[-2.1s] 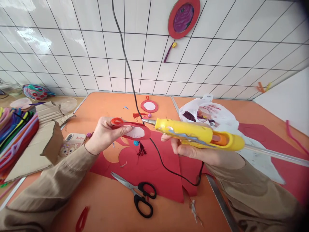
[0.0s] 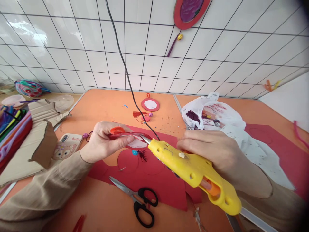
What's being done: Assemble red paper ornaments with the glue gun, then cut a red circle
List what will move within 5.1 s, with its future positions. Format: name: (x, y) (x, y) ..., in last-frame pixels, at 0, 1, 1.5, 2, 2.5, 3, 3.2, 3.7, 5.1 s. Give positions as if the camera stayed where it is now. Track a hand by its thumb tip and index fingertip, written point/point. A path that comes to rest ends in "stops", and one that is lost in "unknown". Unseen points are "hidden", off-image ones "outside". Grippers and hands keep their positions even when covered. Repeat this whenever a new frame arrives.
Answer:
yellow hot glue gun: (191, 171) (193, 170) (190, 170) (192, 167) (188, 172) (188, 171) (189, 170) (190, 170) (219, 143)
left hand: (139, 142)/(139, 141) (136, 138)/(140, 137) (135, 137)/(140, 135) (133, 134)/(136, 134) (135, 137)/(142, 137) (131, 137)/(141, 136) (131, 136)/(140, 135) (134, 135)/(139, 134) (138, 135)/(133, 140)
right hand: (178, 151)/(181, 156) (183, 149)/(194, 160) (183, 149)/(197, 162) (182, 147)/(199, 161) (180, 151)/(188, 161) (181, 152)/(195, 163) (183, 150)/(200, 164) (182, 151)/(197, 162) (181, 141)/(185, 146)

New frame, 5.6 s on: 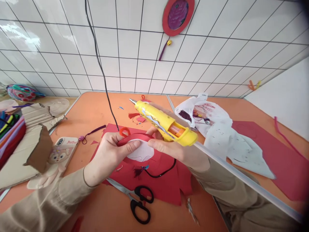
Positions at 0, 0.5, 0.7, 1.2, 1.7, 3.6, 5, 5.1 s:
yellow hot glue gun: (163, 122) (162, 121) (164, 121) (166, 112) (161, 113) hidden (114, 122) (114, 122)
red paper ornament with blue bell: (140, 150) (138, 152) (138, 152) (138, 140) (138, 131) (115, 110) (136, 129) (138, 128)
left hand: (143, 141)/(137, 147) (140, 136)/(136, 148) (139, 135)/(136, 144) (134, 128)/(133, 133) (132, 125)/(132, 133) (108, 106)/(109, 104) (134, 120)/(131, 121) (135, 121)/(133, 123)
right hand: (145, 138)/(144, 135) (147, 137)/(149, 136) (147, 136)/(151, 134) (150, 125)/(152, 130) (147, 125)/(154, 125) (137, 99)/(127, 113) (140, 135)/(140, 136) (141, 134)/(141, 135)

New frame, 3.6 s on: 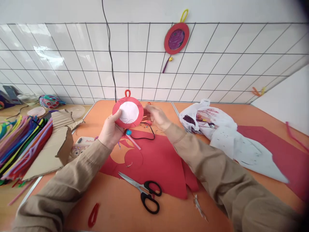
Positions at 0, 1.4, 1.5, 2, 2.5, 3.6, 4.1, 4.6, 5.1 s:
red paper ornament with blue bell: (128, 112) (145, 127) (146, 127) (145, 130) (152, 120) (168, 103) (165, 109) stops
left hand: (124, 109)/(124, 108) (145, 119)/(142, 121) (146, 120)/(143, 123) (147, 121)/(143, 123) (152, 134)/(152, 129) (153, 135)/(147, 146) (153, 136)/(147, 149) (158, 142)/(145, 156) (153, 140)/(142, 154)
right hand: (146, 103)/(137, 115) (149, 134)/(149, 135) (150, 133)/(150, 135) (149, 137)/(152, 138) (155, 128)/(155, 129) (168, 109)/(169, 112) (167, 109)/(168, 109) (175, 121)/(181, 129) (214, 113)/(218, 116)

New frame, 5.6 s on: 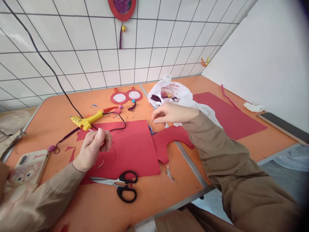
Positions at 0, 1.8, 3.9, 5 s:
yellow hot glue gun: (86, 122) (76, 118) (48, 154) (48, 154)
red paper sheet with traced circle: (128, 148) hidden (103, 94) (98, 101)
black-handled scissors: (116, 182) (116, 182) (132, 178) (144, 215)

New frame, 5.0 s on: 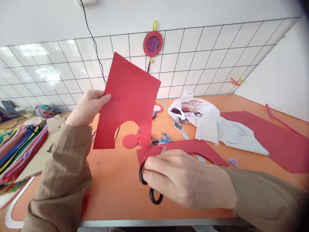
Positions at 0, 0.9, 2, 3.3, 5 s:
red paper sheet with traced circle: (131, 101) (130, 98) (135, 99) (128, 91) (129, 96)
black-handled scissors: (154, 171) (161, 137) (158, 107) (134, 175) (166, 126)
left hand: (114, 95)/(117, 99) (111, 93)/(115, 98) (116, 95)/(119, 98) (106, 88)/(108, 91) (106, 93)/(111, 95)
right hand: (152, 176)/(152, 181) (159, 142)/(158, 137) (182, 115)/(170, 120) (147, 178)/(148, 183) (166, 136)/(173, 133)

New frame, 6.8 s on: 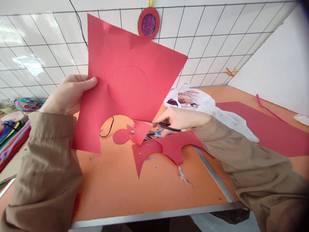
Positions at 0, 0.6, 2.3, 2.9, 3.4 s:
red paper sheet with traced circle: (128, 86) (128, 86) (132, 95) (124, 91) (135, 99)
black-handled scissors: (155, 124) (158, 124) (183, 86) (212, 59) (202, 85)
left hand: (97, 80)/(106, 84) (97, 79)/(106, 82) (111, 91)/(112, 88) (105, 80)/(104, 77) (111, 95)/(121, 95)
right hand: (158, 137)/(158, 132) (159, 139)/(171, 129) (178, 93)/(174, 82) (184, 79)/(187, 66) (168, 104)/(174, 77)

